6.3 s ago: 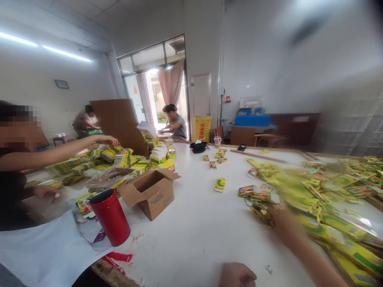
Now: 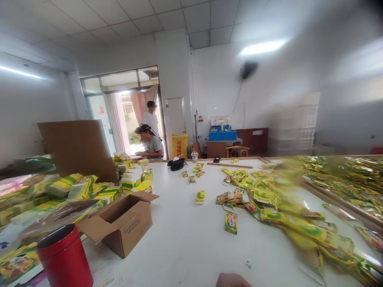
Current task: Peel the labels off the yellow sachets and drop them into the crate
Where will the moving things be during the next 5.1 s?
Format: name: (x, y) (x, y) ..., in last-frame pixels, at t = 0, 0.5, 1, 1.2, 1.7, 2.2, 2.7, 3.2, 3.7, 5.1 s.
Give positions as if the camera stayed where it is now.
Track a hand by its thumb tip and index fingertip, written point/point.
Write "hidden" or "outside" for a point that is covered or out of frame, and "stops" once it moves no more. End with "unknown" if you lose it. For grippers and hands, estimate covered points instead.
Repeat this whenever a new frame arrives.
yellow-green sachet box: (231, 222) (231, 222) (231, 222) (231, 222) (231, 222) (251, 251) outside outside outside hidden

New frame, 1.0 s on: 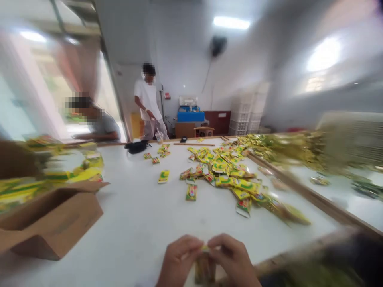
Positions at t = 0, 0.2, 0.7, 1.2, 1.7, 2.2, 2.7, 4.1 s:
yellow-green sachet box: (205, 266) (207, 269) (246, 251) hidden hidden hidden hidden hidden
yellow-green sachet box: (191, 192) (191, 192) (191, 192) (205, 214) (212, 258) (211, 259) (211, 258) hidden
left hand: (204, 251)/(207, 250) (201, 258)/(207, 249) (204, 223)/(204, 212) (204, 227)/(199, 202) (204, 242)/(206, 238) (208, 242)/(209, 237) (210, 245)/(212, 242) (203, 242)/(199, 226)
right hand: (210, 249)/(210, 250) (212, 250)/(211, 247) (262, 251)/(260, 248) (273, 255)/(270, 247) (220, 243)/(215, 239) (219, 241)/(212, 240) (215, 245)/(214, 242) (240, 222)/(234, 210)

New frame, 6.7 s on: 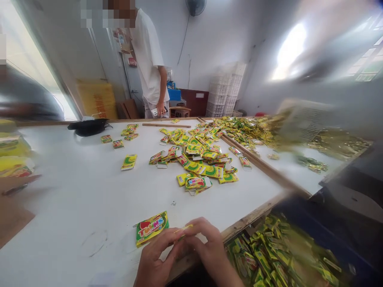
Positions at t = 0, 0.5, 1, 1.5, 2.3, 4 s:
yellow-green sachet box: (152, 228) (165, 238) (154, 239) (151, 266) (152, 268) hidden
yellow-green sachet box: (196, 183) (196, 183) (196, 183) (196, 183) (196, 183) (170, 262)
left hand: (181, 242)/(186, 236) (160, 248)/(166, 224) (164, 239)/(157, 214) unknown
right hand: (186, 237)/(183, 234) (249, 230)/(246, 213) (165, 248)/(162, 238) (160, 250)/(157, 244) (164, 255)/(161, 248) (176, 258)/(179, 246)

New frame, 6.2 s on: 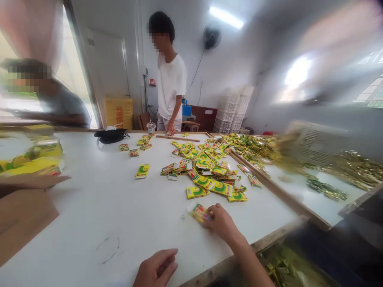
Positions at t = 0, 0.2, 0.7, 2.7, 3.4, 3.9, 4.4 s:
yellow-green sachet box: (200, 214) (192, 227) (184, 255) (184, 274) (258, 254) hidden hidden
yellow-green sachet box: (196, 192) (196, 192) (196, 192) (196, 192) (196, 192) (196, 191) (188, 255)
right hand: (208, 220)/(208, 210) (197, 242)/(201, 227) (185, 253)/(188, 241) (190, 255)/(188, 254) (268, 252)/(265, 245) (204, 189)/(204, 191) (204, 230)/(202, 234)

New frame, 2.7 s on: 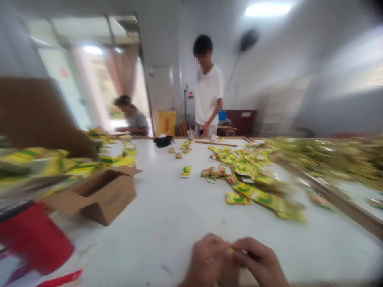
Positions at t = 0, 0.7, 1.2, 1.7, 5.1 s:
yellow-green sachet box: (230, 267) outside hidden hidden hidden
yellow-green sachet box: (237, 199) (237, 199) (236, 194) (232, 252) hidden
yellow-green sachet box: (267, 200) (267, 200) (267, 200) (267, 200) (254, 213)
left hand: (231, 253)/(235, 247) (223, 255)/(220, 232) (219, 249)/(222, 249) (229, 247)/(230, 232) unknown
right hand: (235, 253)/(233, 251) outside/(339, 281) (245, 193)/(244, 196) (249, 233)/(246, 238) (252, 211)/(261, 224)

